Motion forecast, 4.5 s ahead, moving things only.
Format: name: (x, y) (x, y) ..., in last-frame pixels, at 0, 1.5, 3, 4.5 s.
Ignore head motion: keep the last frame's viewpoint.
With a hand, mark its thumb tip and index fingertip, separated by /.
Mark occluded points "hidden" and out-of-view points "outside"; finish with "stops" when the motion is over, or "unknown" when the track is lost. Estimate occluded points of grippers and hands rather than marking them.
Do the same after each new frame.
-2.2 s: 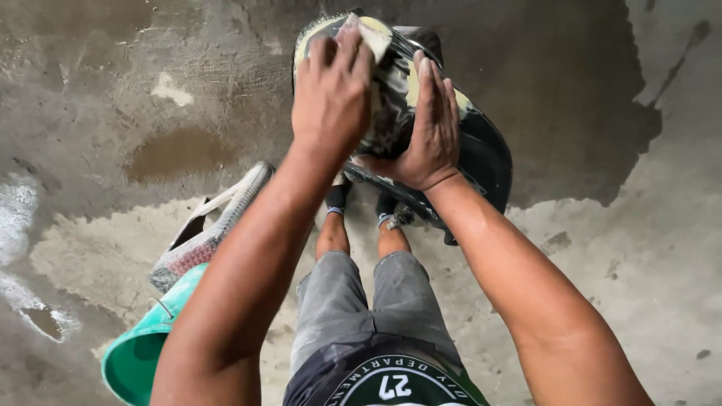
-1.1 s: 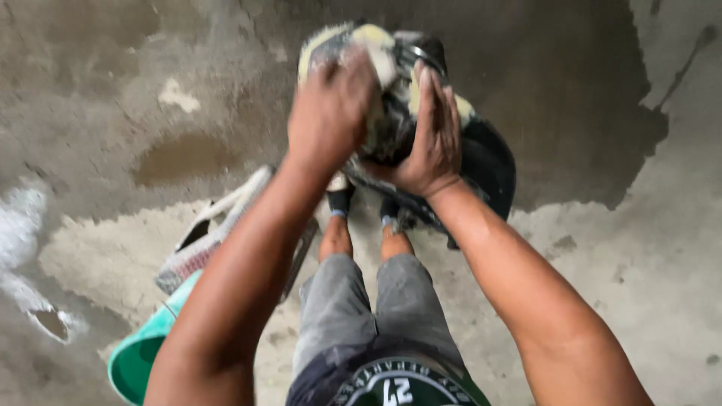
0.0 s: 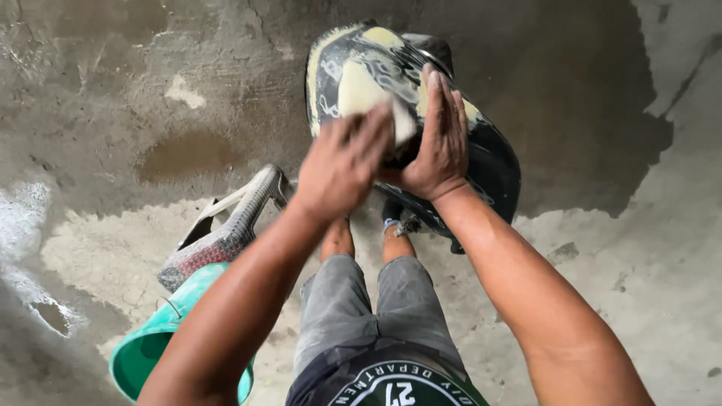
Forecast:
folded piece of sandpaper: (396, 122) (362, 59) (365, 78) (375, 111)
left hand: (372, 155)/(389, 117) (345, 97)/(353, 60) (351, 118)/(355, 76) (410, 173)/(369, 116)
right hand: (374, 153)/(440, 79) (368, 165)/(403, 85) (372, 173)/(411, 92) (383, 151)/(410, 83)

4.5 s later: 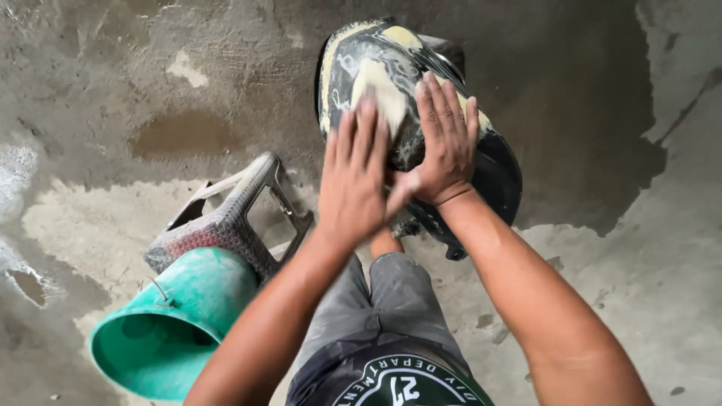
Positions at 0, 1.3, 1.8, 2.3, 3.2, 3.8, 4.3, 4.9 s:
folded piece of sandpaper: (386, 108) (390, 116) (394, 94) (389, 51) (391, 39) (402, 122) (396, 96) (386, 33)
left hand: (414, 174)/(379, 113) (422, 184)/(384, 118) (432, 170)/(390, 100) (434, 125)/(390, 60) (439, 125)/(392, 52) (431, 201)/(397, 123) (421, 172)/(391, 100) (429, 115)/(383, 48)
right hand: (388, 150)/(423, 84) (390, 145)/(425, 84) (396, 147)/(428, 87) (387, 155)/(427, 89) (382, 153)/(430, 82) (391, 147)/(450, 88) (390, 141)/(446, 84) (374, 166)/(449, 80)

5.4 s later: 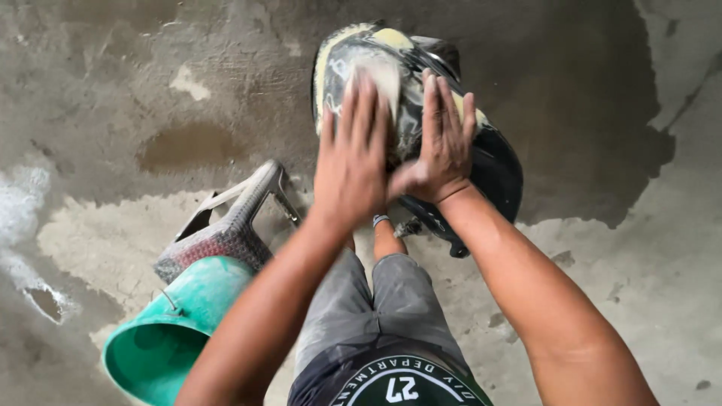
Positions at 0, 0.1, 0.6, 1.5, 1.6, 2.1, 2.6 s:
folded piece of sandpaper: (378, 81) (384, 106) (387, 74) (383, 51) (380, 54) (378, 117) (359, 119)
left hand: (425, 167)/(379, 96) (424, 181)/(382, 109) (425, 147)/(385, 78) (432, 136)/(388, 69) (427, 123)/(373, 58) (403, 166)/(376, 113) (400, 175)/(357, 117)
right hand: (378, 156)/(436, 82) (383, 153)/(433, 83) (376, 154)/(432, 80) (384, 150)/(437, 83) (380, 154)/(437, 82) (382, 153)/(424, 84) (377, 166)/(420, 91)

